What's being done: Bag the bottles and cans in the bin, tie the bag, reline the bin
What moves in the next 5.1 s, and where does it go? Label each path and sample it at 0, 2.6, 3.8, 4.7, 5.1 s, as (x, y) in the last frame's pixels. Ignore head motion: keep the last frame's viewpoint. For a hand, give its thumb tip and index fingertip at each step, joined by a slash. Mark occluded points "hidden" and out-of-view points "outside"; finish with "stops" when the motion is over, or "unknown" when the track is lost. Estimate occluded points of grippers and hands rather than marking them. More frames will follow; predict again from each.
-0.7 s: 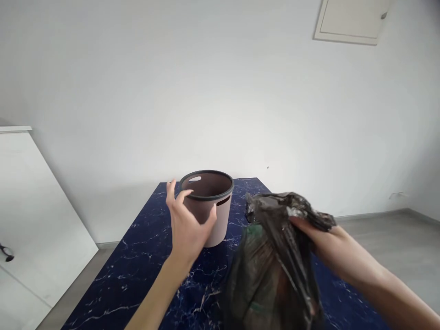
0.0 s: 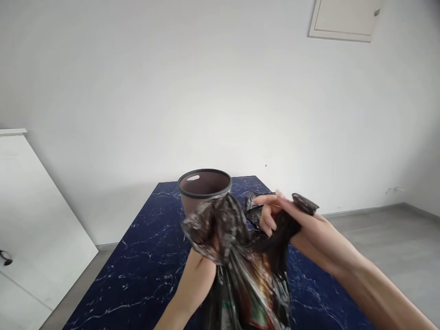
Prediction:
filled black trash bag: (247, 280) (256, 302) (252, 302) (246, 305) (242, 303)
left hand: (221, 234)/(223, 222) (246, 268)/(224, 225) (237, 247)/(242, 246) (224, 236)/(219, 252) (215, 232)/(219, 241)

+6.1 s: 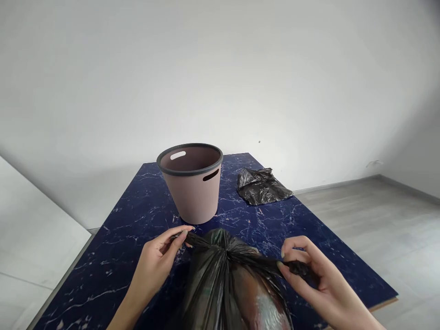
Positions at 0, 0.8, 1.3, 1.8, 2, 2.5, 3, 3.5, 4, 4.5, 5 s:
filled black trash bag: (234, 289) (234, 292) (283, 248) (320, 234) stops
empty black bin liner: (262, 187) (262, 187) (262, 187) (262, 187) (262, 187) (262, 187) (262, 187) (262, 187) (244, 196) (219, 217) (219, 236)
left hand: (189, 231)/(192, 228) (183, 253)/(187, 246) (172, 285)/(178, 269) (173, 289)/(181, 271) (176, 286)/(183, 266) (194, 253)/(181, 226) (172, 206)/(169, 202) (171, 208)/(169, 208) (181, 217)/(182, 218) (194, 221)/(205, 230) (216, 249)/(203, 253)
right hand: (281, 260)/(284, 260) (231, 255)/(232, 255) (299, 220)/(300, 223) (340, 205)/(342, 206) (348, 212)/(349, 208) (230, 233)/(228, 217) (229, 204)/(231, 196) (236, 199)/(238, 193) (234, 200)/(233, 203) (203, 232)/(205, 236) (246, 221)/(231, 228)

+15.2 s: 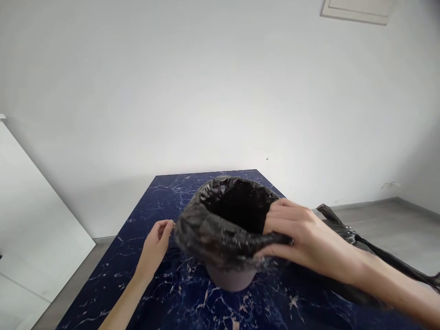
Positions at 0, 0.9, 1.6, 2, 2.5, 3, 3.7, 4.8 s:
empty black bin liner: (232, 223) (285, 176) stops
mauve plastic waste bin: (232, 252) (279, 192) stops
left hand: (175, 219)/(175, 225) (183, 237)/(181, 237) (185, 238)/(185, 240) (189, 238)/(187, 241) stops
right hand: (255, 251)/(272, 248) (277, 203)/(271, 190) (240, 242)/(237, 247) stops

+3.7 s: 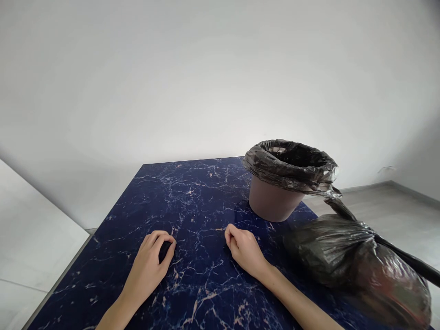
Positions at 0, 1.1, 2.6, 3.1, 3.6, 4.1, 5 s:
filled black trash bag: (357, 266) (357, 266) (357, 266) (357, 266) (357, 266) (357, 266) (316, 288)
right hand: (235, 240)/(231, 245) (235, 240)/(232, 248) (235, 241)/(232, 248) (231, 242)/(231, 240) (286, 256)/(288, 268) (371, 241)/(352, 238) (346, 267)/(329, 239)

